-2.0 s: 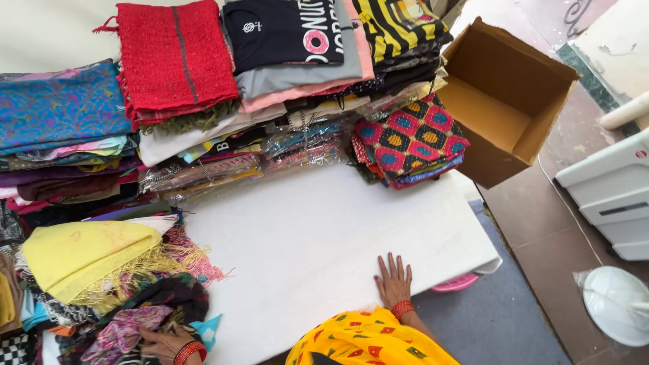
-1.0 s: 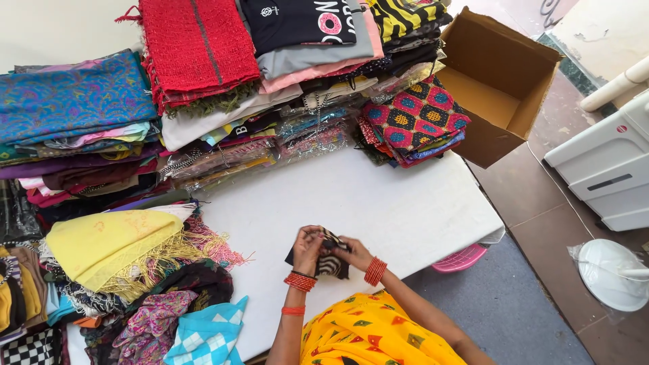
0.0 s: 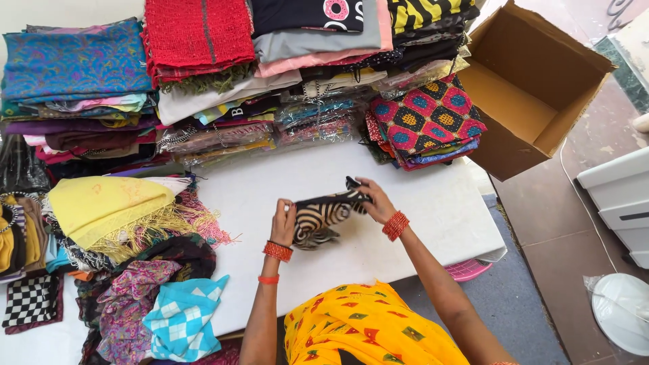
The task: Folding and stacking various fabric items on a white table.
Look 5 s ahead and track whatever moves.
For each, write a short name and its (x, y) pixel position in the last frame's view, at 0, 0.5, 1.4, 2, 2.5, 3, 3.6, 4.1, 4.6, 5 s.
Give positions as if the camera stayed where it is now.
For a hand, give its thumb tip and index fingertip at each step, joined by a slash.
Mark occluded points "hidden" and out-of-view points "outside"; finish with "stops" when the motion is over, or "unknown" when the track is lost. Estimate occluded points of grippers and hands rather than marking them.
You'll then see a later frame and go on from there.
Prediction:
black scarf with cream and tan concentric circles: (322, 215) (328, 203) (328, 251) (324, 222) (322, 226) (335, 236) (334, 239) stops
left hand: (293, 207)/(292, 208) (281, 222)/(283, 210) (274, 225)/(271, 226) (266, 260)/(244, 258) (268, 268)/(262, 269) (277, 288)/(260, 282) (272, 297)/(257, 287) (263, 302)/(265, 298) (271, 303)/(269, 297) (271, 303)/(268, 299)
right hand: (360, 204)/(352, 192) (381, 190)/(367, 178) (394, 211)/(389, 204) (395, 216)/(407, 205) (389, 229)/(395, 224) (416, 234)/(417, 223) (419, 234)/(421, 221) (415, 237)/(409, 237) (383, 192)/(380, 174) (382, 186)/(383, 180)

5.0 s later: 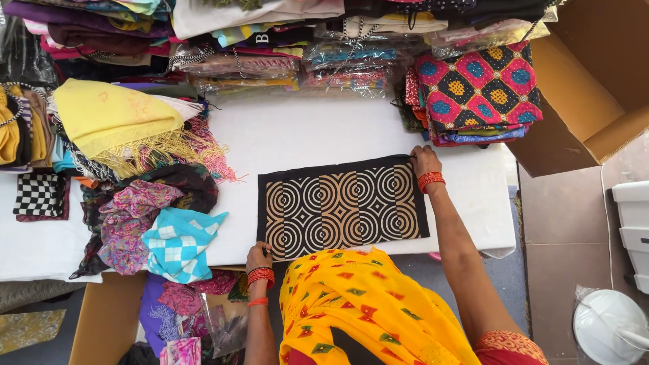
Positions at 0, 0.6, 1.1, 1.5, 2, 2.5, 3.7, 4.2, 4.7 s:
black scarf with cream and tan concentric circles: (342, 208) (340, 204) (340, 204) (340, 204) (339, 207) (340, 195) (337, 182) stops
left hand: (269, 254)/(267, 249) (294, 201)/(283, 182) (274, 199)/(258, 190) (282, 258)/(267, 244) (269, 257)/(273, 252) (266, 227)/(267, 224) (256, 176)/(258, 174) (282, 202)/(277, 191) (267, 216)/(270, 209)
right hand: (409, 162)/(412, 155) (368, 211)/(374, 188) (397, 207)/(408, 187) (402, 241)/(413, 220) (408, 243)/(408, 229) (409, 237)/(411, 224) (413, 154)/(414, 153) (410, 171)/(414, 159) (412, 190)/(411, 179)

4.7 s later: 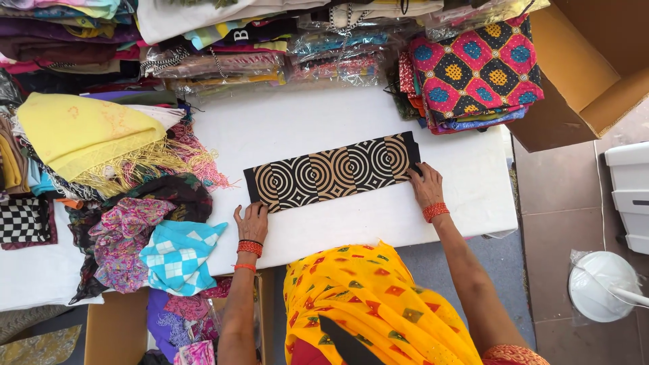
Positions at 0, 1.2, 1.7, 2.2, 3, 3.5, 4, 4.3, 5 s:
black scarf with cream and tan concentric circles: (333, 172) (335, 156) (334, 158) (338, 212) (342, 182) (354, 181) (327, 186) (324, 183) (317, 182)
left hand: (262, 214)/(265, 207) (245, 170)/(246, 166) (243, 179)/(244, 172) (247, 203)/(247, 200) (268, 196)/(260, 178) (286, 200)/(279, 186) (277, 207)/(272, 197) (272, 211)/(270, 203) (269, 206)/(267, 198)
right hand: (410, 178)/(408, 167) (407, 170)/(408, 157) (420, 170)/(415, 160) (434, 191)/(434, 185) (415, 170)/(424, 164) (432, 160)/(435, 158) (355, 173)/(359, 167) (318, 178)/(321, 172) (299, 189)/(298, 184)

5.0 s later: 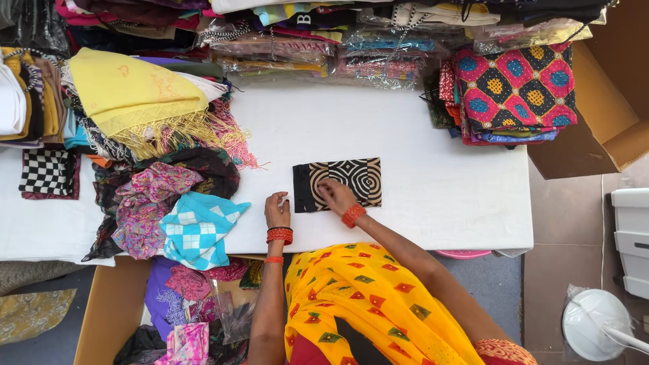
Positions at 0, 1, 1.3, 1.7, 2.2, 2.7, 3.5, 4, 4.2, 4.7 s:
black scarf with cream and tan concentric circles: (338, 185) (337, 187) (338, 187) (338, 187) (338, 187) (337, 187) (340, 186) (364, 179) (433, 144) (511, 104)
left hand: (286, 202)/(285, 194) (298, 171)/(295, 171) (301, 172)/(293, 159) (339, 196)/(332, 170) (312, 190)/(296, 174) (308, 194)/(300, 189) (316, 195)/(312, 180) (341, 180)/(337, 157) (405, 147)/(404, 116) (463, 126)/(466, 94)
right hand: (320, 188)/(319, 184) (354, 213)/(355, 189) (355, 211)/(355, 187) (359, 188)/(363, 165) (373, 183)/(385, 166) (368, 185)/(377, 183) (378, 176)/(383, 166) (393, 180)/(391, 166) (468, 147)/(470, 134) (551, 99)/(557, 83)

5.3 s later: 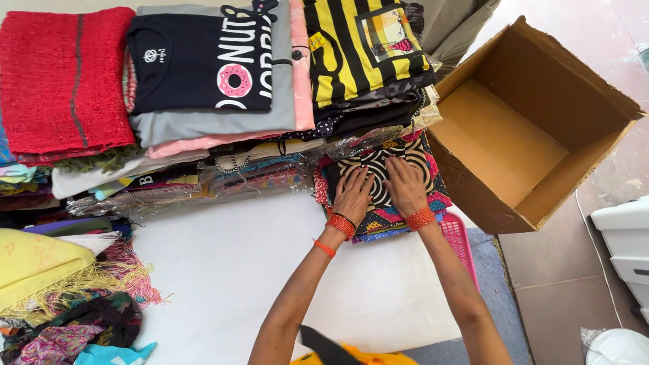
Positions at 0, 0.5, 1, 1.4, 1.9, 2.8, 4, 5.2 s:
turquoise and white checkered scarf: (114, 356) (114, 356) (114, 356) (114, 356) (114, 356) (114, 356) (225, 307) (226, 274)
left hand: (370, 196)/(370, 173) (347, 173)/(338, 161) (344, 171)/(334, 165) (344, 166)/(333, 164) (340, 161)/(333, 160) (214, 268)/(210, 259) (246, 299)/(255, 283) (180, 280)/(178, 283)
right hand: (384, 180)/(388, 158) (405, 163)/(408, 148) (412, 152)/(425, 137) (415, 143)/(424, 145) (418, 136)/(425, 137) (348, 243)/(356, 235) (276, 304)/(281, 287) (293, 230)/(295, 232)

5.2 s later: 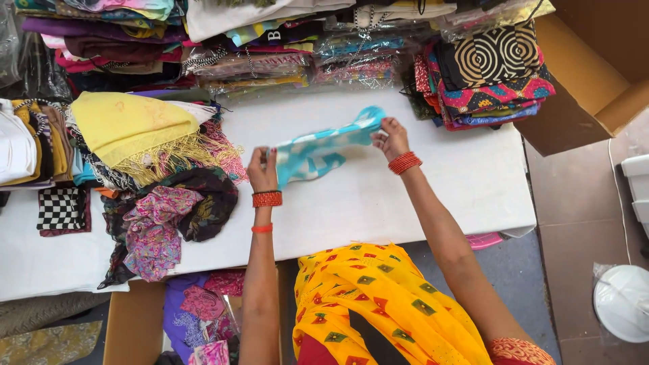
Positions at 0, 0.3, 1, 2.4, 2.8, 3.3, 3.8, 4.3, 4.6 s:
turquoise and white checkered scarf: (322, 148) (315, 130) (350, 189) (326, 147) (337, 148) (346, 157) (337, 176) (306, 138) (296, 135)
left hand: (275, 152)/(271, 156) (322, 179)/(319, 174) (309, 193)/(295, 176) (215, 114)/(190, 108) (342, 158)/(338, 156) (351, 177)/(348, 159) (295, 190)/(291, 183) (221, 194)/(217, 185) (278, 219)/(272, 212)
right hand: (380, 121)/(381, 124) (410, 125)/(403, 127) (415, 165)/(423, 152) (435, 135)/(438, 123) (374, 154)/(377, 121) (380, 146)/(379, 141) (411, 127)/(412, 121) (415, 109)/(418, 104) (412, 102)/(415, 98)

